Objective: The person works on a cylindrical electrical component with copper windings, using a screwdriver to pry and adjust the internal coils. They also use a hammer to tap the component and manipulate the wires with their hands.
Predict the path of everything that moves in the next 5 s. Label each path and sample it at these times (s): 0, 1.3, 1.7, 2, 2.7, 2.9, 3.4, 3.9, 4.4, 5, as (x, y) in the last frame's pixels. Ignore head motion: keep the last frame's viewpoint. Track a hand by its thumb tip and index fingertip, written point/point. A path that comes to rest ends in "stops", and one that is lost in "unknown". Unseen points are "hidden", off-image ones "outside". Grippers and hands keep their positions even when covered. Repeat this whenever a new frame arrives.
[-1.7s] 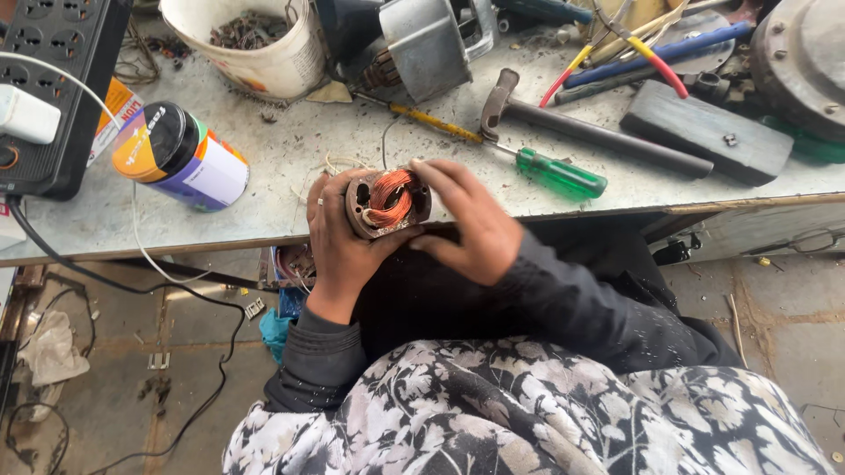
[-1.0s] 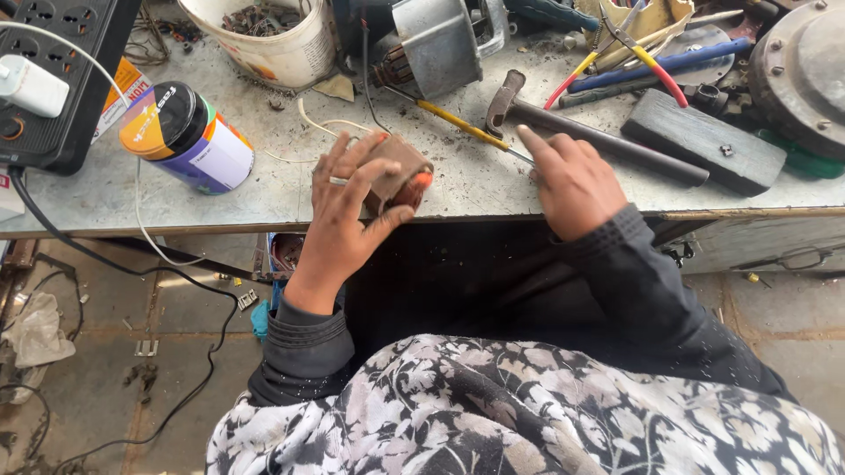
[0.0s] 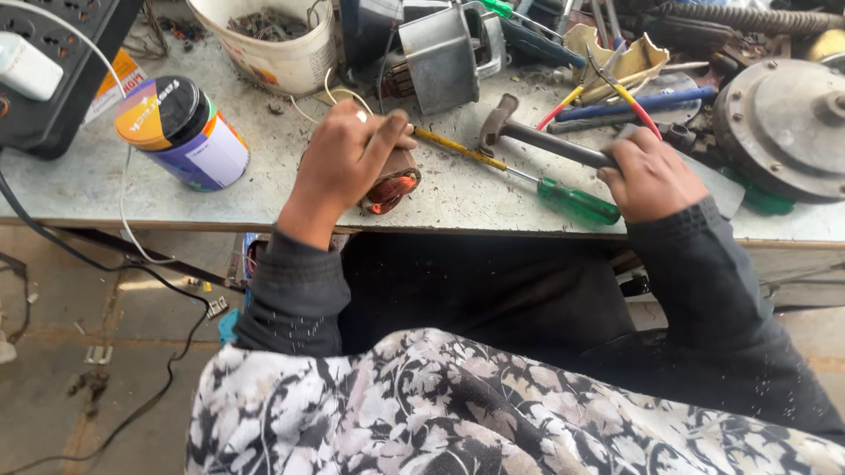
motor stator with copper windings: (389, 174) (362, 171) (370, 176) (367, 161) (374, 169) (368, 162) (378, 149) (374, 153) (376, 155) (370, 149)
claw hammer with dark handle: (570, 149) (481, 207) (478, 229) (462, 205) (478, 209) (545, 165) (558, 171) (493, 223) (493, 160) (448, 169)
left hand: (404, 118)/(410, 144) (344, 82)/(402, 150) (344, 82)/(400, 144) (349, 81)/(400, 143) (356, 83)/(400, 141) (350, 80)/(396, 139) (417, 171)/(356, 133) (403, 185)/(345, 121) (397, 185)/(353, 121) (393, 185)/(345, 122)
right hand: (602, 177)/(608, 156) (544, 257)/(521, 204) (546, 268)/(524, 222) (532, 265)/(514, 232) (519, 271)/(495, 245) (566, 239)/(562, 189) (572, 258)/(567, 217) (516, 284)/(520, 226) (518, 232)/(510, 165) (475, 228)/(463, 163)

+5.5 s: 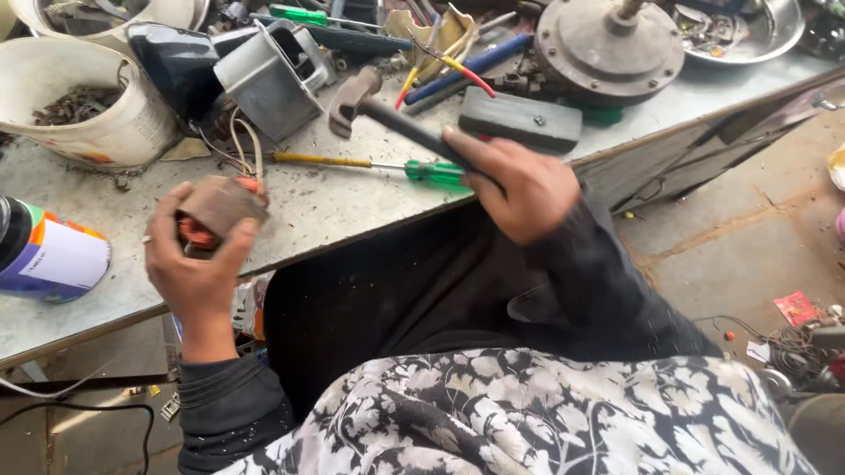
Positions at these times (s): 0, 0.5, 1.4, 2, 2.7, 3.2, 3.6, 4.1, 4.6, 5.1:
motor stator with copper windings: (220, 214) (235, 230) (319, 259) (327, 268) (326, 277) (303, 294) (320, 274) (327, 238) (357, 216) (346, 234)
claw hammer with dark handle: (420, 136) (402, 135) (410, 131) stops
left hand: (249, 224)/(187, 190) (167, 240)/(213, 195) (277, 262)/(326, 220) (252, 255)/(329, 226) (265, 275)/(331, 227) (238, 268)/(329, 225) (250, 260)/(321, 209) (268, 258)/(324, 209) (379, 289)/(295, 212) (335, 277)/(295, 212)
right hand: (464, 184)/(443, 133) (429, 141)/(416, 127) (341, 257)/(338, 235) (378, 293)/(361, 185) (356, 290)/(337, 227) (360, 342)/(325, 264) (373, 293)/(362, 224) (365, 285)/(365, 230) (414, 207)/(394, 195) (410, 213)/(392, 184)

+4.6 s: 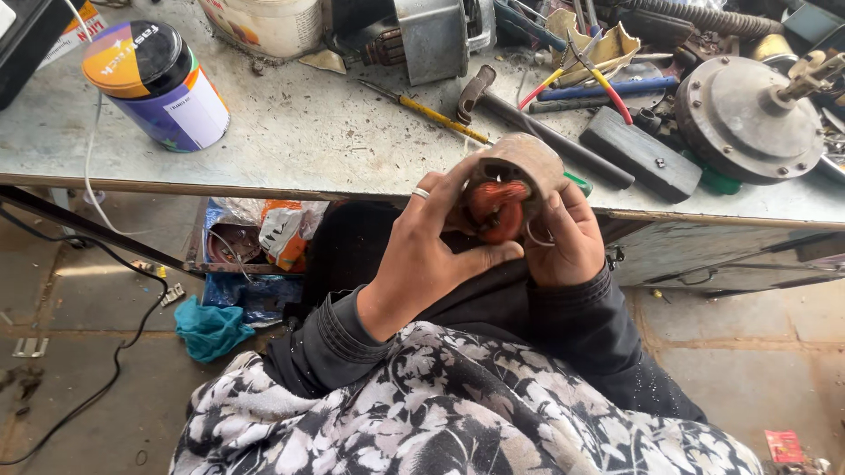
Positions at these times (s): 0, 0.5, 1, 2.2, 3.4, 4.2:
motor stator with copper windings: (512, 185) (496, 196) (520, 210) (502, 212) (501, 229) (523, 209)
left hand: (515, 256)/(476, 156) (500, 227)/(478, 155) (507, 240)/(496, 171) (445, 155)/(479, 178) (468, 173)/(500, 181) (481, 174)/(530, 159)
right hand: (556, 201)/(540, 183) (556, 204)/(540, 172) (568, 213)/(546, 163) (503, 252)/(549, 189) (482, 277)/(530, 203) (540, 288)/(607, 190)

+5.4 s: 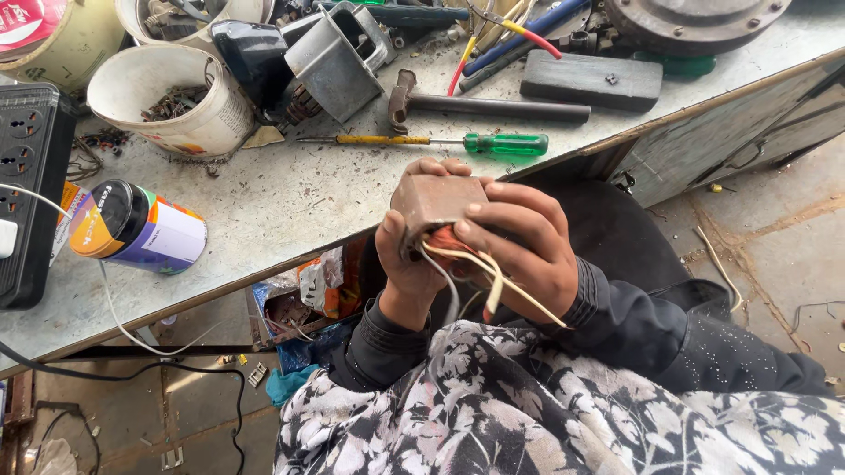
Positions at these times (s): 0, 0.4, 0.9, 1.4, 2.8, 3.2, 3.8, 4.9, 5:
motor stator with copper windings: (440, 216) (457, 198) (475, 150) (466, 138) (397, 171) (388, 177) (377, 158) (383, 161) (383, 163)
long screwdriver with green handle and yellow shaft sleeve: (429, 140) (429, 140) (429, 140) (429, 140) (429, 140) (429, 140) (439, 132) (556, 201) (559, 201)
left hand: (383, 217)/(441, 177) (391, 184)/(449, 153) (462, 191)/(449, 149) (468, 200)/(409, 135) (393, 216)/(362, 196) (413, 234)/(375, 133) (426, 191)/(349, 122) (415, 194)/(363, 126) (417, 195)/(366, 125)
right hand: (460, 267)/(466, 229) (476, 246)/(496, 172) (510, 163)/(529, 90) (531, 114)/(486, 110) (412, 155)/(396, 125) (408, 165)/(391, 135) (483, 157)/(474, 128) (643, 248)/(603, 204) (646, 245)/(604, 202)

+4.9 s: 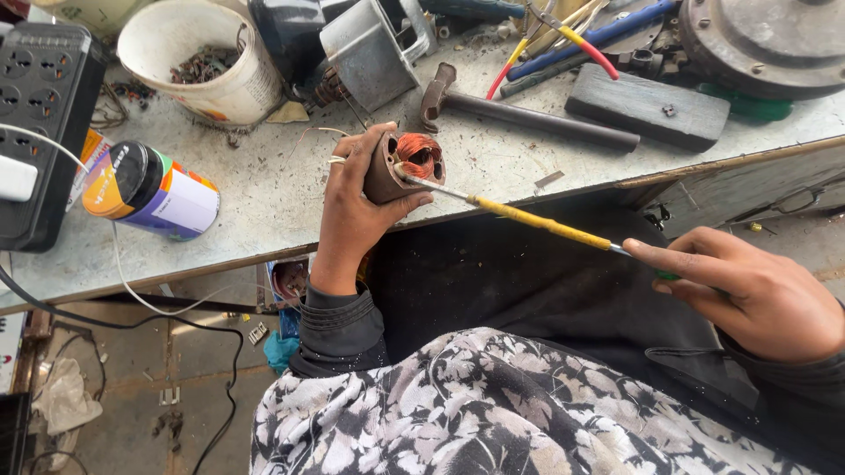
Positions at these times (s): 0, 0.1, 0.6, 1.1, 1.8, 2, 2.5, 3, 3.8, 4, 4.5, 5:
motor stator with copper windings: (404, 166) (404, 169) (405, 177) (407, 174) (392, 168) (388, 171) (395, 179) (391, 166) (392, 156) (392, 154) stops
long screwdriver with green handle and yellow shaft sleeve: (581, 236) (583, 237) (576, 244) (580, 248) (662, 254) (592, 182) (496, 174) (563, 256) (542, 242) (528, 244) (530, 226) (482, 246)
left hand: (433, 204)/(388, 129) (436, 206)/(391, 129) (433, 208)/(395, 140) (435, 196)/(392, 143) (424, 202)/(380, 136) (419, 208)/(375, 141) (431, 213)/(385, 155) (425, 192)/(369, 132) (419, 192)/(381, 125) (425, 188)/(379, 127) (424, 186)/(379, 126) (421, 171)/(371, 127)
right hand: (667, 297)/(631, 243) (670, 295)/(632, 242) (726, 315)/(651, 258) (719, 331)/(619, 253) (771, 329)/(710, 264) (692, 260)/(645, 201) (557, 215)/(533, 178) (645, 305)/(604, 252) (611, 301)/(579, 242) (586, 303)/(559, 242) (599, 283)/(562, 221) (515, 303)/(509, 254)

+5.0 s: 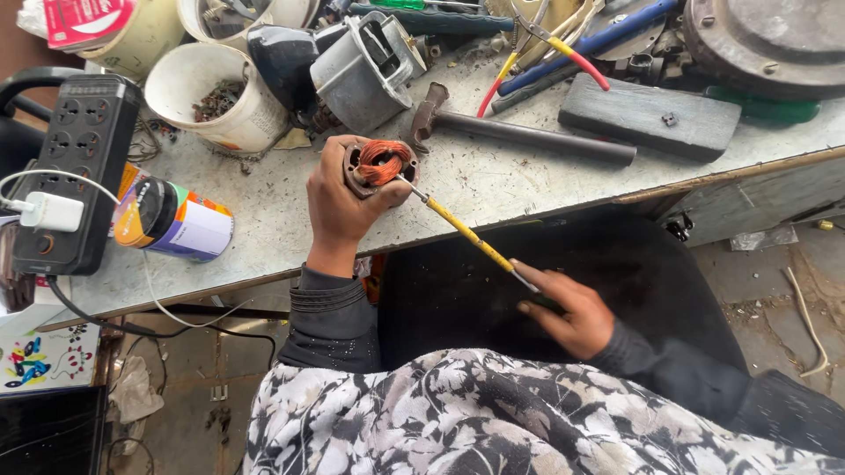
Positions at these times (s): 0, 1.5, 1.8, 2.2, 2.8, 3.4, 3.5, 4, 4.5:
motor stator with copper windings: (380, 169) (381, 177) (374, 170) (377, 175) (385, 178) (386, 182) (387, 182) (399, 201) (403, 197)
long screwdriver with green handle and yellow shaft sleeve: (491, 253) (494, 244) (502, 219) (494, 230) (512, 238) (512, 246) (514, 244) (557, 229) (541, 226)
left hand: (413, 187)/(365, 147) (423, 201)/(364, 167) (417, 191)/(352, 170) (411, 189)/(355, 178) (420, 194)/(362, 169) (420, 199)/(361, 169) (421, 200)/(361, 168) (423, 234)/(385, 177) (428, 229)/(388, 175)
right hand: (524, 311)/(515, 262) (521, 288)/(514, 247) (548, 273)/(530, 221) (507, 277)/(517, 269) (531, 298)/(543, 288) (531, 311)/(547, 305) (534, 306)/(550, 299) (579, 262)/(594, 247) (567, 260)/(588, 248)

